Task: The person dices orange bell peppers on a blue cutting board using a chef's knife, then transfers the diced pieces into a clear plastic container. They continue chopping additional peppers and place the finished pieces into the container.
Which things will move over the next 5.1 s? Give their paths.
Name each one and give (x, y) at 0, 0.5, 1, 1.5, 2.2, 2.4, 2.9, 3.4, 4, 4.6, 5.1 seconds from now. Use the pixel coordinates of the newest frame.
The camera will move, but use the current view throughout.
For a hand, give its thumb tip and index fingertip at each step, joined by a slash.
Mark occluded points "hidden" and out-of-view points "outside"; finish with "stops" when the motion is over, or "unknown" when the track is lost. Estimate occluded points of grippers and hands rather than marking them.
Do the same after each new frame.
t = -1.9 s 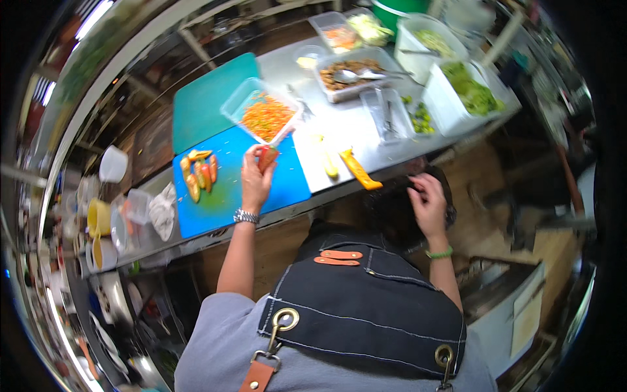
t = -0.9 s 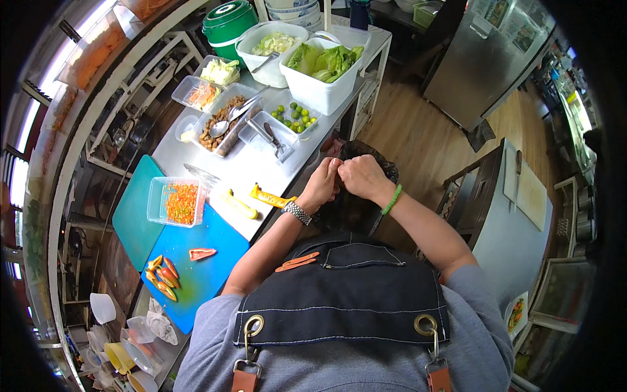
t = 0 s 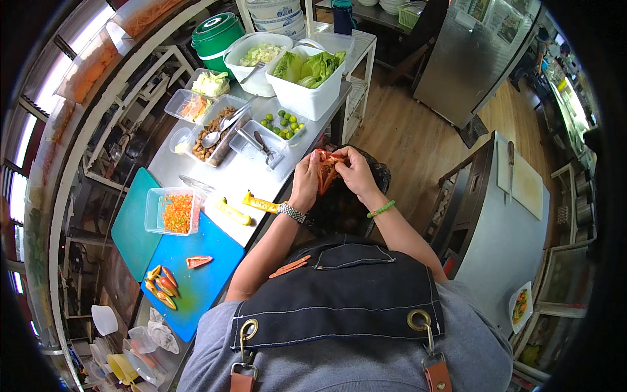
red pepper half: (325, 170) (332, 170) (336, 158) (341, 161) (325, 148) (330, 150) (337, 142) (336, 144) (350, 149) (208, 239) (206, 245)
left hand: (314, 151)/(327, 154) (329, 155)/(338, 157) (327, 151)/(336, 151) (340, 142)/(351, 145) (311, 135)/(319, 129) (318, 135)/(322, 128) (322, 130)/(336, 125) (324, 131)/(331, 123) (357, 156)/(358, 140) (237, 227)/(217, 217) (177, 283)/(169, 288)
right hand: (332, 163)/(333, 157) (339, 153)/(341, 145) (354, 145)/(352, 141) (346, 163)/(347, 158) (349, 164)/(351, 160) (341, 160)/(340, 149) (334, 154)/(335, 149) (345, 146)/(348, 140) (375, 144)/(376, 142) (393, 172)/(392, 177) (361, 172)/(362, 171)

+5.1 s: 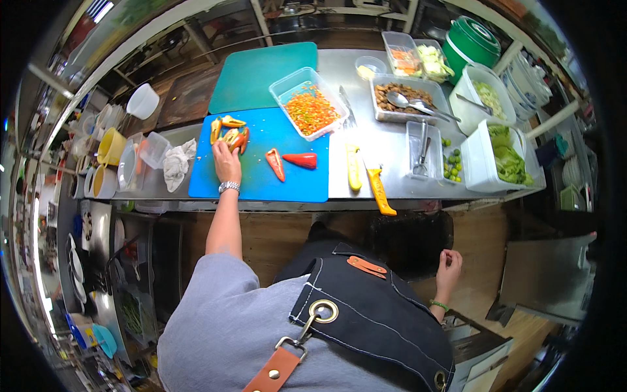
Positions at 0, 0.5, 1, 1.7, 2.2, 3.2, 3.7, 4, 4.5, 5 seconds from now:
orange-red pepper half: (236, 142) (289, 142) (427, 223) (447, 227) (451, 228) (462, 234) (461, 238) (465, 239) (461, 240) (467, 232)
left hand: (238, 149)/(228, 144) (286, 157)/(280, 151) (418, 221)/(426, 208) (442, 207)/(438, 215) (437, 218)/(444, 212) (442, 233)/(452, 215) (439, 243)/(460, 223) (440, 239)/(462, 222) (453, 227)/(460, 225) (459, 206)/(467, 208)
right hand: (443, 252)/(444, 252) (431, 252)/(439, 246) (416, 220)/(421, 221) (438, 230)/(448, 225) (449, 230)/(454, 219) (450, 229)/(460, 229) (453, 234)/(460, 232) (452, 235)/(459, 234) (450, 238)/(457, 235) (453, 243)/(463, 235)

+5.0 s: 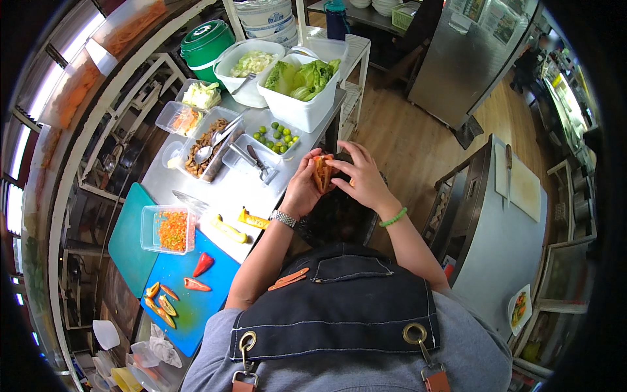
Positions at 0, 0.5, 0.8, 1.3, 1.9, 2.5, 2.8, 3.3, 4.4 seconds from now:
orange-red pepper half: (322, 171) (314, 169) (319, 167) (287, 184) (217, 270) stops
orange-green pepper half: (166, 318) (166, 318) (166, 318) (166, 318) (172, 315) (218, 272) (254, 232) (293, 208) (315, 196)
left hand: (309, 158)/(318, 149) (296, 155)/(312, 143) (303, 154)/(319, 145) (302, 195)/(306, 182) (175, 315)/(170, 321) (221, 278)/(216, 270) (252, 241)/(247, 229) (284, 195)/(300, 198) (316, 197)/(316, 175)
right hand: (338, 180)/(336, 167) (324, 186)/(322, 171) (323, 187)/(326, 174) (379, 181)/(381, 172) (364, 183)/(362, 175) (323, 217)/(317, 207) (274, 227)/(268, 206) (292, 198)/(295, 195) (323, 188)/(317, 183)

